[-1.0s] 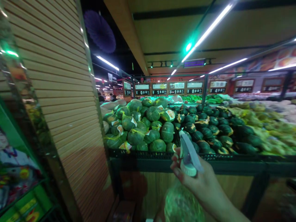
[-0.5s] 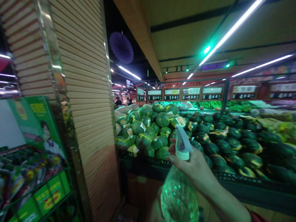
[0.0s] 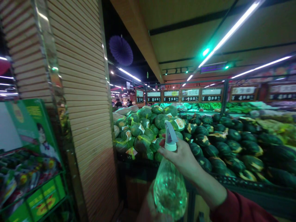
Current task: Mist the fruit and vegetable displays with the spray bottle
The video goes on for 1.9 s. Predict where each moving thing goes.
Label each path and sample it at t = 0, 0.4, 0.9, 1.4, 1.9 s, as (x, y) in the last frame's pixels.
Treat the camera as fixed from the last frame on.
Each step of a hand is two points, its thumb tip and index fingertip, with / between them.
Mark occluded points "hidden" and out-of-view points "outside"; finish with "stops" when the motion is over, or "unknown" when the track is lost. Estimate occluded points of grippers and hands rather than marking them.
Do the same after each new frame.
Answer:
clear green spray bottle: (170, 173) (169, 170) (168, 175) (164, 175) (161, 177)
left hand: (169, 194)/(168, 182) (170, 195)/(173, 182) (165, 196)/(169, 185) outside/(167, 184) outside/(164, 185)
right hand: (160, 148)/(161, 142) (159, 146)/(161, 141) (156, 151)/(160, 142) (153, 152)/(156, 143) (152, 154)/(155, 149)

